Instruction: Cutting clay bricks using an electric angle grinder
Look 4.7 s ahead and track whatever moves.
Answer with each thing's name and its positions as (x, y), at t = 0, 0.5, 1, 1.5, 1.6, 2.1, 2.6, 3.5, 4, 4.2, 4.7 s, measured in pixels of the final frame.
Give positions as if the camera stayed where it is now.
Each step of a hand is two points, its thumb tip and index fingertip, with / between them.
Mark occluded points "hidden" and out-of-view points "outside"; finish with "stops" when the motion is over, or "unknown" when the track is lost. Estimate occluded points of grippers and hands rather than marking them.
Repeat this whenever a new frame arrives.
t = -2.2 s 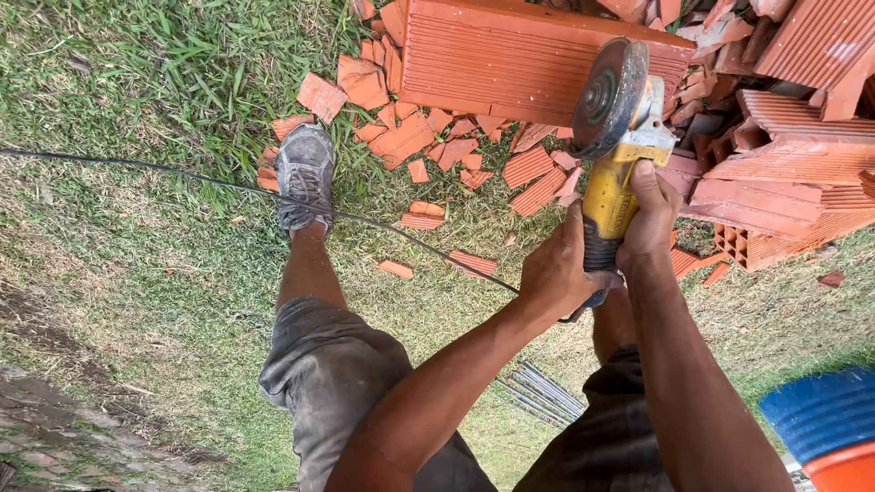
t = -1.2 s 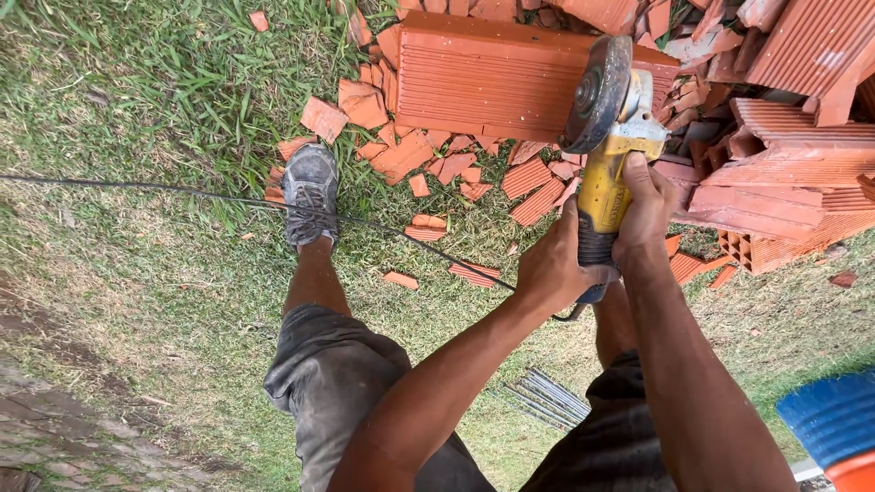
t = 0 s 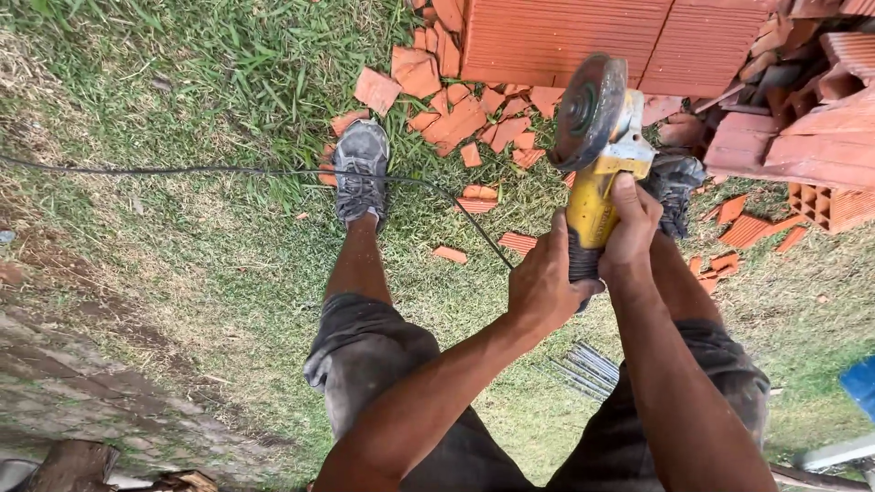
yellow corded angle grinder: (599, 169) (588, 166) (587, 162) (592, 149) (591, 147) (594, 132) (599, 114) (613, 80) (661, 55) (706, 144) (691, 228)
left hand: (599, 286)/(559, 209) (594, 282)/(550, 206) (592, 274)/(547, 202) (600, 261)/(554, 188) (600, 263)/(554, 189) (604, 248)/(556, 176) (613, 233)/(560, 164) (621, 211)/(570, 133) (652, 201)/(602, 108) (687, 299)/(643, 184) (687, 354)/(651, 264)
right hand: (617, 172)/(597, 190) (605, 166)/(588, 187) (602, 162)/(586, 181) (611, 147)/(593, 169) (606, 143)/(590, 165) (608, 125)/(591, 151) (614, 108)/(596, 136) (623, 64)/(604, 96) (680, 33)/(649, 70) (743, 157)/(720, 179) (727, 238)/(689, 220)

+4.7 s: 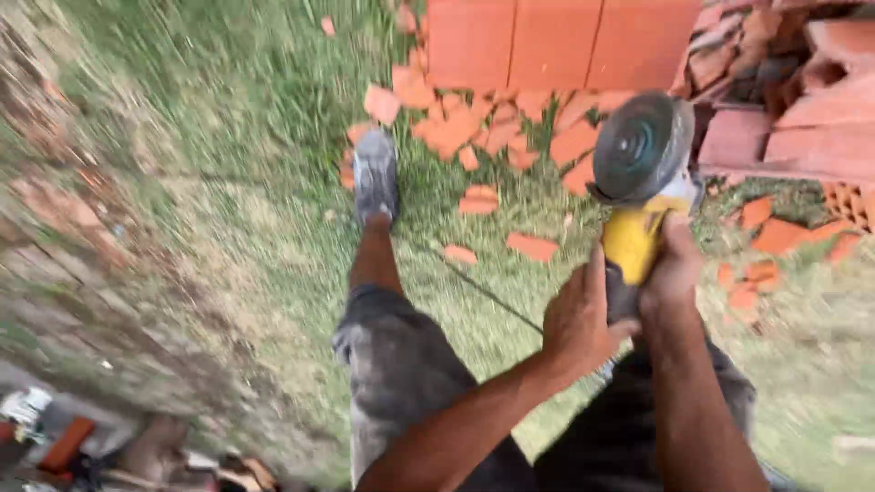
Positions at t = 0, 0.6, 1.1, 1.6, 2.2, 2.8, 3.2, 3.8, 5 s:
yellow corded angle grinder: (640, 208) (762, 231) (725, 263) (644, 269) (625, 258) (601, 260) (592, 249) (599, 244) (593, 236)
large ribbed clay brick: (558, 30) (561, 67) (542, 125) (547, 139) stops
left hand: (638, 329)/(598, 241) (533, 125)/(558, 27) (503, 193)/(528, 165) (626, 388)/(603, 316) (640, 370)/(601, 317) (601, 360)/(577, 314) (586, 347)/(568, 308) (604, 343)/(580, 307) (600, 328)/(578, 296)
right hand: (675, 217)/(646, 203) (799, 238)/(741, 216) (767, 268)/(698, 259) (674, 267)/(639, 262) (641, 251)/(627, 263) (613, 254)/(604, 267) (601, 246)/(592, 249) (611, 231)/(603, 246) (599, 225)/(593, 243)

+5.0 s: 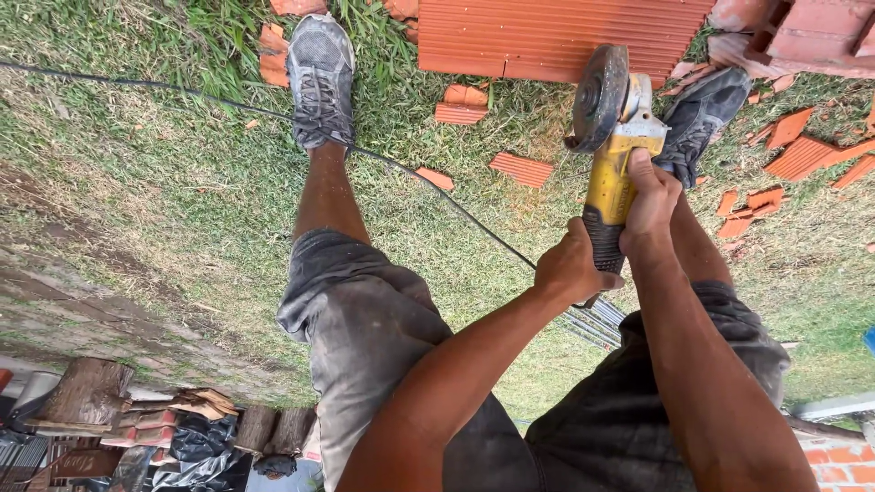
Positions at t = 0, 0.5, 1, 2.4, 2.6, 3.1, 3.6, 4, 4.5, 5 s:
yellow corded angle grinder: (615, 159) (619, 147) (622, 139) (648, 90) (653, 82) (661, 66) (672, 42) (670, 63) (544, 159) (538, 160)
left hand: (613, 281)/(585, 239) (619, 271)/(590, 231) (623, 263)/(592, 222) (647, 238)/(611, 193) (652, 230)/(615, 188) (660, 220)/(620, 176) (670, 202)/(628, 158) (669, 231)/(625, 173) (551, 283)/(522, 241) (537, 282)/(516, 243)
right hand: (627, 143)/(613, 168) (631, 125)/(612, 155) (634, 113)/(610, 142) (660, 62)/(640, 108) (664, 64)/(649, 110) (684, 51)/(668, 103) (704, 27)/(687, 83) (705, 50)/(680, 92) (556, 149)/(549, 178) (558, 149)/(548, 178)

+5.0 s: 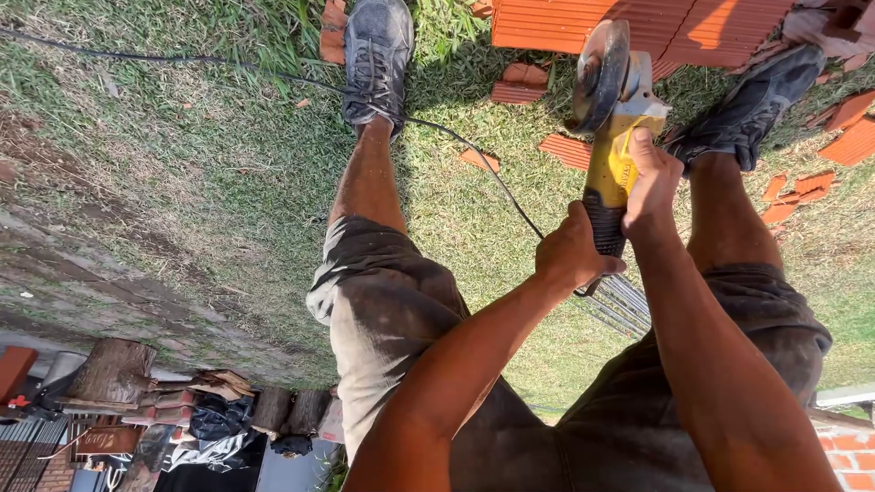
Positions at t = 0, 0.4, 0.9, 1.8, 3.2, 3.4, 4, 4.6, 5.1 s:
yellow corded angle grinder: (615, 138) (613, 134) (614, 133) (619, 117) (637, 84) (641, 75) (650, 55) (663, 33) (650, 56)
left hand: (614, 262)/(588, 223) (610, 258)/(584, 219) (612, 255)/(583, 214) (617, 244)/(589, 203) (640, 220)/(607, 180) (647, 213)/(611, 173) (659, 203)/(618, 160) (658, 194)/(621, 151) (650, 202)/(616, 159)
right hand: (635, 127)/(619, 157) (636, 122)/(616, 149) (632, 120)/(620, 149) (633, 101)/(622, 138) (657, 52)/(633, 91) (664, 48)/(644, 86) (675, 14)/(661, 74) (684, 16)/(671, 72) (664, 28)/(647, 77)

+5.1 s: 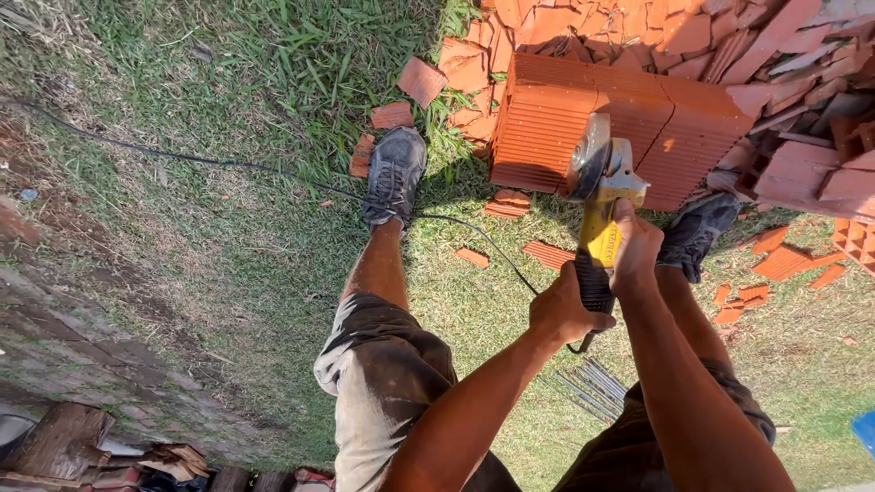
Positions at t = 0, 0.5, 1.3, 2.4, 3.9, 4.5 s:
yellow corded angle grinder: (603, 210) (589, 233) (578, 259) (809, 156) (716, 250) (798, 217)
large ribbed clay brick: (615, 131) (615, 131) (615, 131) (603, 133) (570, 211) (620, 154)
left hand: (608, 320)/(582, 282) (604, 335)/(575, 293) (600, 356)/(566, 316) (547, 59)/(497, 89) (503, 203)/(464, 192) (540, 133)/(477, 123)
right hand: (612, 191)/(602, 222) (604, 212)/(594, 238) (584, 246)/(575, 269) (823, 159)/(780, 147) (717, 257)/(693, 233) (823, 223)/(773, 195)

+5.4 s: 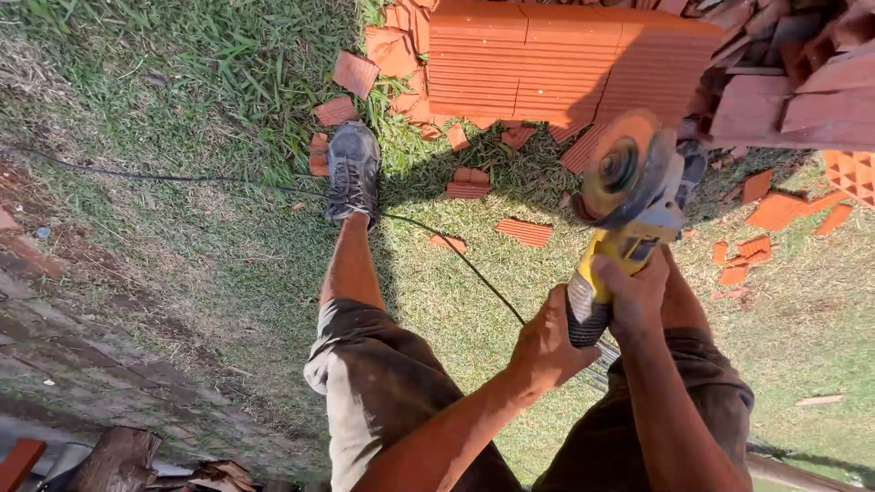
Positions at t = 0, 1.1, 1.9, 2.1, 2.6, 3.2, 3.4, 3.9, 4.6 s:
yellow corded angle grinder: (622, 230) (564, 193) (561, 198) (551, 192) (551, 182) (548, 163) (549, 157) (548, 145) (553, 124)
left hand: (602, 351)/(576, 287) (560, 306)/(535, 259) (572, 307)/(538, 258) (566, 306)/(535, 257) (564, 292)/(534, 252) (557, 274)/(531, 234) (557, 271)/(532, 230) (554, 258)/(528, 218) (566, 242)/(537, 197)
right hand: (599, 252)/(617, 239) (581, 201)/(560, 195) (586, 196)/(567, 214) (573, 184)/(559, 204) (570, 169)/(556, 189) (568, 152)/(558, 176) (568, 148)/(558, 173) (574, 132)/(565, 165) (575, 110)/(567, 151)

